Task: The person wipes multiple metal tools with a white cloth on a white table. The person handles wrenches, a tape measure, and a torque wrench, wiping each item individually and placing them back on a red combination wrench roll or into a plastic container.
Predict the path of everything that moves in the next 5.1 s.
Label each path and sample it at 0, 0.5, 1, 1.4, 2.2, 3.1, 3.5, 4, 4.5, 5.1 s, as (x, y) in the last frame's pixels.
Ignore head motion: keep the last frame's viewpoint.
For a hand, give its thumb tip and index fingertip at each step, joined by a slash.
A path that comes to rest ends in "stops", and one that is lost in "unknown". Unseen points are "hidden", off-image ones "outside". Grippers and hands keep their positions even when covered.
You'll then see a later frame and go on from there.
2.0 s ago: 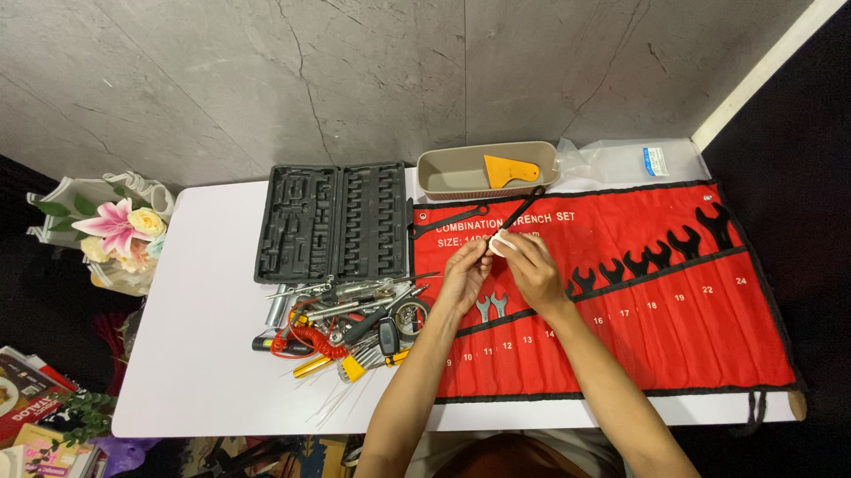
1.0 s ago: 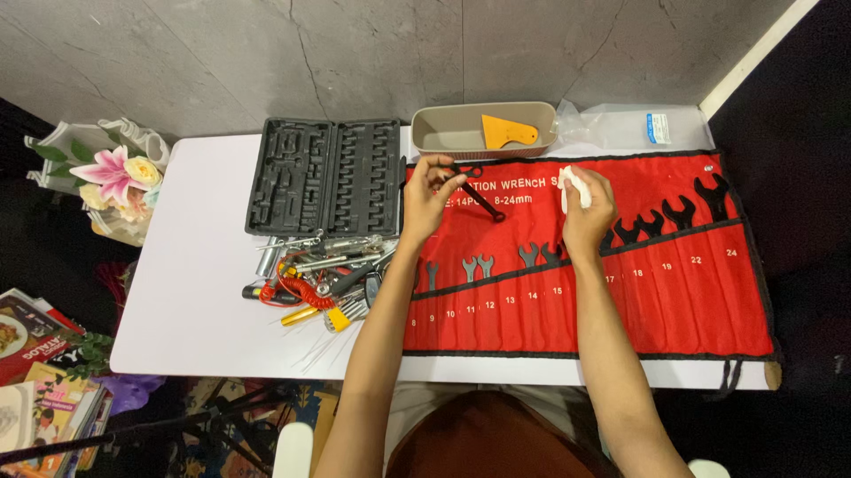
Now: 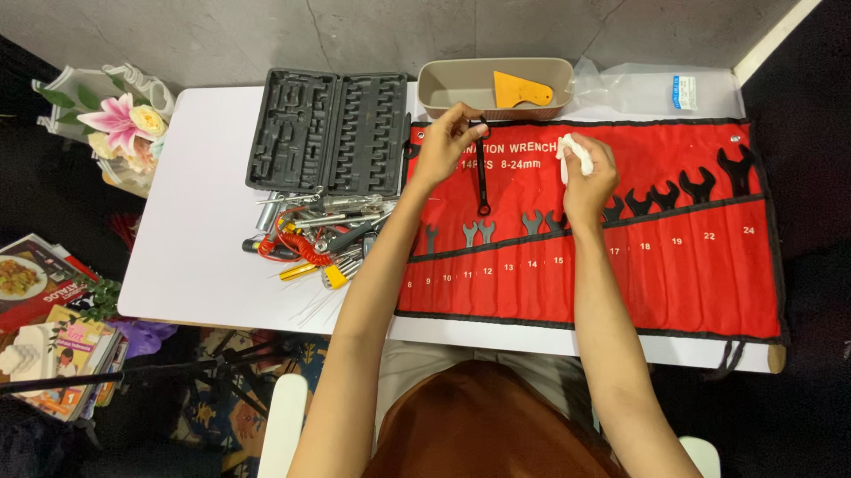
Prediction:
white cloth: (574, 157) (569, 154) (568, 153) (566, 154) (562, 155) (529, 169) (529, 167) (532, 158) (537, 148) (518, 148)
smaller black combination wrench: (481, 167) (446, 198) (433, 205) (435, 209) (441, 246) (444, 240) (444, 240) (444, 240) hidden hidden
larger black combination wrench: (415, 149) (415, 149) (415, 149) (415, 149) (415, 149) (415, 149) (437, 143) (486, 149) (472, 133) (452, 127)
left hand: (484, 128)/(480, 118) (456, 158)/(450, 149) (447, 162)/(442, 150) (449, 168)/(439, 159) (455, 218)/(449, 215) (452, 172)/(447, 160) (434, 145)/(433, 137) (478, 168)/(484, 153) (481, 169)/(477, 156) (479, 170)/(477, 152)
right hand: (570, 150)/(574, 136) (564, 149)/(568, 136) (562, 149)/(567, 136) (562, 150)/(566, 137) (557, 151)/(561, 137) (522, 168)/(522, 155) (522, 167)/(523, 153) (530, 159)/(529, 142) (539, 154)/(536, 132) (523, 160)/(518, 138)

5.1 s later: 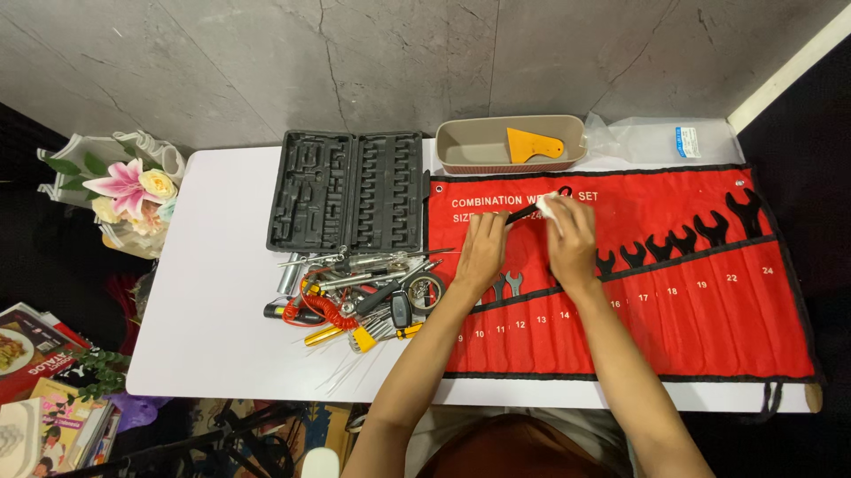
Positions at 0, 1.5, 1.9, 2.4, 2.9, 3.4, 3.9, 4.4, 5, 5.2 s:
white cloth: (548, 207) (560, 206) (538, 211) (524, 219) (520, 218) (552, 216) (542, 225) (495, 231) (468, 250) (482, 245)
larger black combination wrench: (525, 211) (533, 210) (535, 213) (534, 207) (530, 205) (542, 214) (543, 215) (467, 222) (423, 226) (427, 231)
left hand: (509, 228)/(507, 211) (512, 231)/(509, 217) (515, 231)/(508, 225) (504, 224)/(516, 239) (501, 224)/(515, 238) (515, 232)/(527, 241) (512, 227)/(518, 232) (483, 184)/(471, 201) (447, 180)/(438, 196) (435, 186)/(430, 183)
right hand: (553, 218)/(549, 199) (563, 215)/(561, 193) (543, 222)/(536, 203) (531, 229)/(522, 212) (527, 229)/(516, 211) (556, 205)/(547, 201) (535, 219)/(530, 215) (476, 238)/(471, 234) (449, 258)/(454, 261) (466, 256)/(470, 259)

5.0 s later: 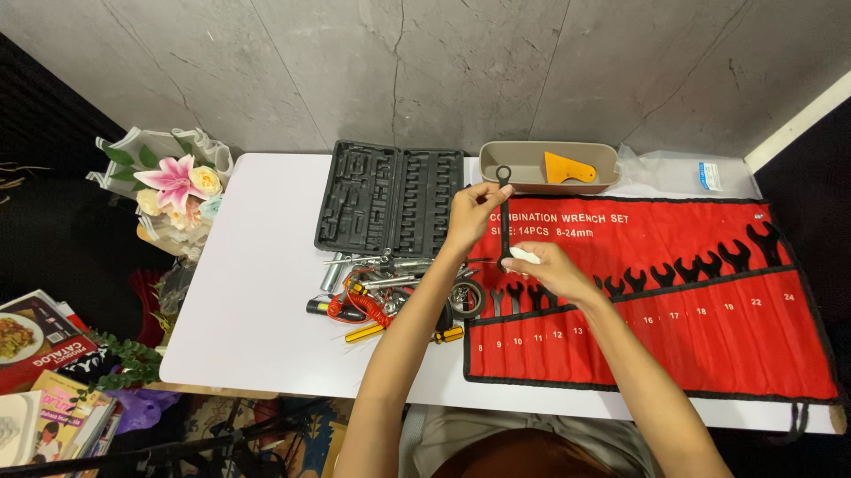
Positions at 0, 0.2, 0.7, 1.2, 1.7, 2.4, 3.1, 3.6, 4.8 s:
white cloth: (524, 256) (535, 254) (579, 226) (532, 230) (536, 243) (568, 225) (561, 233) (557, 223) (536, 245)
larger black combination wrench: (505, 223) (503, 229) (527, 233) (540, 219) (546, 227) (547, 232) (544, 242) (540, 239) (543, 231)
left hand: (508, 191)/(497, 206) (493, 197)/(487, 194) (497, 226)/(490, 237) (512, 232)/(513, 237) (520, 241)/(521, 245) (523, 253)/(528, 259) (525, 254)/(531, 266) (526, 252)/(527, 253) (522, 252)/(524, 257)
right hand: (506, 263)/(509, 267) (519, 263)/(521, 267) (570, 224)/(571, 223) (543, 246)/(534, 224) (550, 257)/(539, 238) (578, 237)/(570, 219) (566, 241)/(558, 228) (566, 235)/(559, 218) (546, 258)/(536, 242)

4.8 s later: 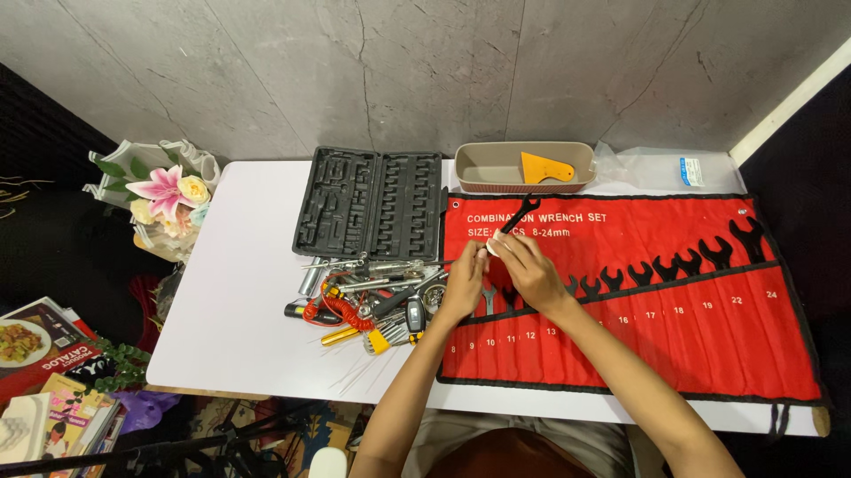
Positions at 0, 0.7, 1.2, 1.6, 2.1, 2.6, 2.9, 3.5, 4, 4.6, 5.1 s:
white cloth: (496, 243) (538, 237) (537, 237) (523, 248) (510, 267) (513, 259) (510, 289) (575, 220) (569, 224) (605, 253) (607, 255)
larger black combination wrench: (507, 228) (526, 234) (525, 234) (512, 245) (494, 250) (498, 251) (483, 251) (523, 230) (516, 229) (525, 236) (553, 254)
left hand: (485, 250)/(488, 254) (487, 246)/(497, 242) (484, 237)/(494, 234) (481, 233)/(492, 231) (490, 218)/(489, 234) (494, 215)/(497, 227) (477, 206)/(475, 225) (508, 245)/(505, 236) (496, 243)/(493, 235) (513, 205)/(504, 202) (556, 222)/(547, 204)
right hand: (506, 256)/(495, 240) (532, 218)/(524, 220) (531, 219)/(525, 223) (512, 234)/(508, 240) (492, 255)/(493, 267) (499, 247)/(500, 262) (495, 281)/(501, 292) (572, 201)/(564, 203) (564, 204)/(559, 206) (599, 234)/(592, 236) (601, 239)/(593, 242)

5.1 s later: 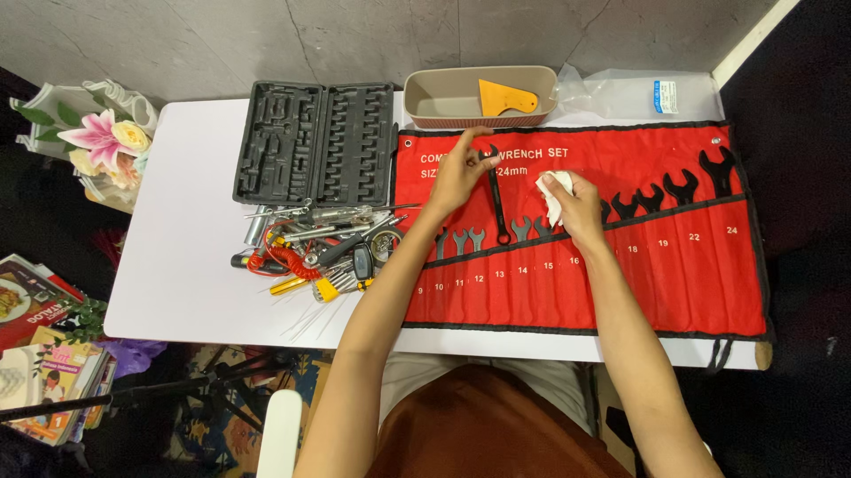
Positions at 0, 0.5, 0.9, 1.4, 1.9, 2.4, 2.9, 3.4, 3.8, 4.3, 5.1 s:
white cloth: (555, 194) (554, 194) (552, 194) (536, 196) (493, 203) (457, 192) (427, 187) (433, 172) (463, 172) (435, 173) (459, 166)
larger black combination wrench: (496, 197) (496, 205) (494, 232) (492, 239) (499, 239) stops
black tape roll: (386, 244) (386, 244) (386, 244) (386, 244) (400, 242) (408, 208) (421, 170) (421, 166) (420, 165) (434, 176) (441, 169)
black key fob with keyring: (362, 262) (362, 262) (362, 262) (362, 262) (372, 258) (385, 253) (405, 210) (439, 179) (445, 192) (454, 210) (455, 208)
left hand: (497, 161)/(488, 141) (501, 174)/(498, 156) (500, 209)/(494, 196) (488, 243)/(479, 207) (388, 281)/(399, 227) (403, 242)/(402, 192) (424, 193)/(407, 150) (424, 176)/(415, 148) (421, 190)/(399, 147) (440, 200)/(418, 164) (421, 167)/(441, 168)
right hand: (548, 176)/(542, 179) (548, 177)/(541, 179) (545, 176)/(539, 179) (525, 182)/(525, 178) (496, 196)/(503, 181) (450, 189)/(452, 172) (435, 194)/(422, 175) (437, 176)/(428, 154) (463, 172)/(465, 157) (452, 180)/(434, 162) (466, 174)/(460, 152)

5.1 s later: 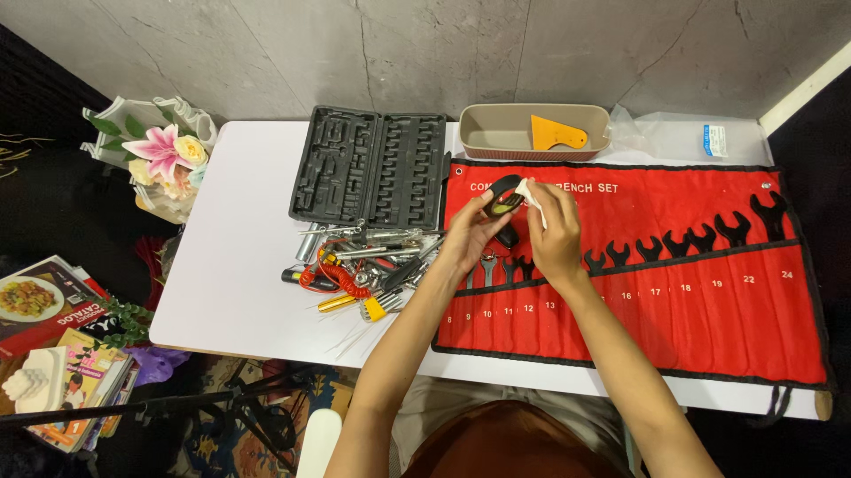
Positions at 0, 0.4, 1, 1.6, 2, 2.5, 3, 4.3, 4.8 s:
white cloth: (528, 195) (584, 198) (602, 197) (577, 201) (542, 222) (547, 210) (542, 204) (558, 211) (598, 199)
black tape roll: (503, 197) (536, 162) (567, 138) stops
black key fob with keyring: (507, 235) (507, 235) (507, 235) (507, 235) (512, 226) (544, 196) (537, 198) (538, 192) (555, 127)
left hand: (485, 193)/(502, 196) (521, 167)/(522, 163) (572, 151)/(552, 94) (494, 243)/(519, 218) (505, 239)/(513, 214) (543, 213)/(536, 192) (535, 211)/(528, 192) (532, 203)/(538, 189) (558, 133)/(557, 113)
right hand: (533, 204)/(532, 182) (581, 198)/(586, 182) (603, 196)/(608, 181) (576, 200)/(582, 185) (540, 224)/(540, 209) (547, 220)/(548, 203) (546, 219)/(541, 201) (550, 205)/(558, 192) (597, 191)/(604, 183)

